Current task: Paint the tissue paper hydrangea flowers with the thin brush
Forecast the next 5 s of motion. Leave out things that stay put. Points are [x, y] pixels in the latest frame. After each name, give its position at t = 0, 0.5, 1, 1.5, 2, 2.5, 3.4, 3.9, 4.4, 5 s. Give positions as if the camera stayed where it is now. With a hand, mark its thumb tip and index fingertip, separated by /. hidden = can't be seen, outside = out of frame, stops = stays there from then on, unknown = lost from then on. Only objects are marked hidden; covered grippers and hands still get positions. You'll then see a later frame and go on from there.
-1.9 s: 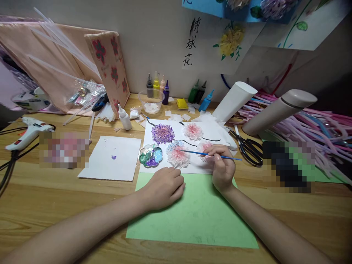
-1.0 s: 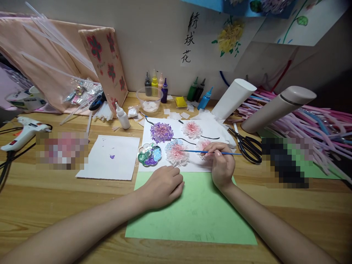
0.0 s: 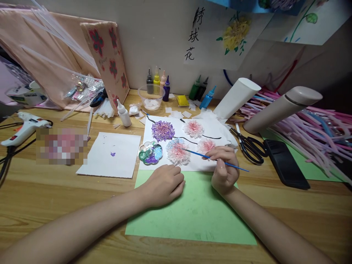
thin blue paintbrush: [215, 159] [214, 164] [185, 166] [216, 161] [214, 160] [212, 160] [201, 129] [196, 133] [199, 132] [195, 136]
right hand: [218, 160]/[210, 161] [213, 165]/[208, 164] [190, 169]/[183, 165] [220, 162]/[214, 164] [217, 159]/[210, 162] [215, 160]/[208, 162] [205, 120]/[194, 134] [199, 125]/[191, 138] [200, 125]/[192, 138] [195, 132]/[189, 142]

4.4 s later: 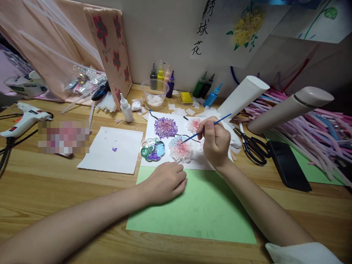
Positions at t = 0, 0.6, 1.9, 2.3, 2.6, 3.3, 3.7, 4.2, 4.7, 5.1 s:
thin blue paintbrush: [205, 129] [201, 134] [199, 133] [197, 134] [200, 133] [197, 136] [197, 136] [182, 145] [200, 133] [194, 137]
right hand: [207, 122]/[196, 136] [201, 129]/[195, 139] [199, 127]/[193, 138] [197, 128]/[190, 139] [199, 128]/[192, 139] [195, 133]/[189, 142] [195, 132]/[189, 142] [183, 142]/[177, 148] [201, 128]/[191, 139] [193, 133]/[187, 142]

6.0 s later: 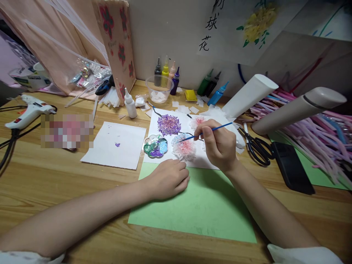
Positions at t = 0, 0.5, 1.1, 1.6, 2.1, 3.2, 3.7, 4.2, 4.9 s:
thin blue paintbrush: [204, 133] [195, 137] [195, 137] [194, 135] [196, 133] [197, 134] [184, 142] [196, 135] [185, 142]
right hand: [203, 129]/[194, 137] [196, 134]/[190, 141] [196, 133]/[187, 140] [195, 131]/[189, 140] [197, 127]/[190, 136] [196, 131]/[191, 137] [184, 141]/[178, 145] [196, 132]/[190, 139] [187, 141]/[180, 145]

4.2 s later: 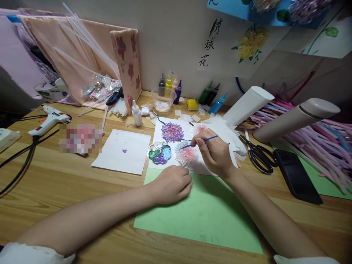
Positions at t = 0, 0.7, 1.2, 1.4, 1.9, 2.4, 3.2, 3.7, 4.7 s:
thin blue paintbrush: [198, 142] [188, 149] [209, 140] [203, 144] [205, 142] [203, 142] [206, 146] [225, 170] [220, 165]
right hand: [198, 140]/[193, 146] [190, 148]/[184, 151] [209, 138]/[200, 145] [201, 141]/[197, 150] [203, 139]/[198, 146] [202, 139]/[198, 146] [208, 148]/[197, 148] [224, 171]/[217, 168] [219, 168]/[211, 163]

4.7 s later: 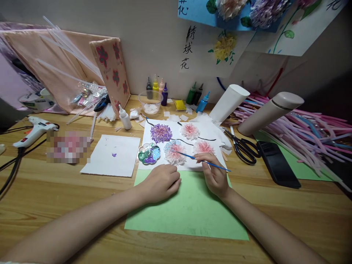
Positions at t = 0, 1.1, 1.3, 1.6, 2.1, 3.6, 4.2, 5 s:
thin blue paintbrush: [203, 161] [182, 164] [182, 164] [195, 157] [183, 161] [207, 151] [206, 152] [195, 159]
right hand: [203, 163]/[195, 159] [187, 168]/[178, 163] [187, 167]/[178, 163] [197, 161]/[188, 157] [188, 164]/[179, 161] [210, 150]/[205, 151] [208, 151]/[204, 152] [197, 161]/[190, 159]

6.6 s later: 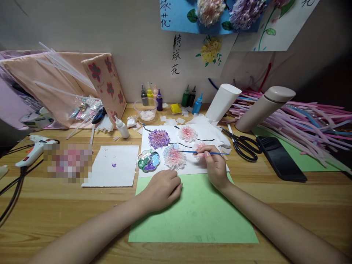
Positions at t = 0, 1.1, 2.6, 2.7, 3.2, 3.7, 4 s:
thin blue paintbrush: [202, 153] [199, 156] [204, 151] [205, 150] [203, 150] [189, 162] [181, 167]
right hand: [207, 151]/[200, 153] [203, 158]/[194, 158] [211, 149]/[204, 151] [212, 149]/[205, 151] [211, 149]/[204, 151] [198, 163]/[188, 162] [187, 171]/[177, 169]

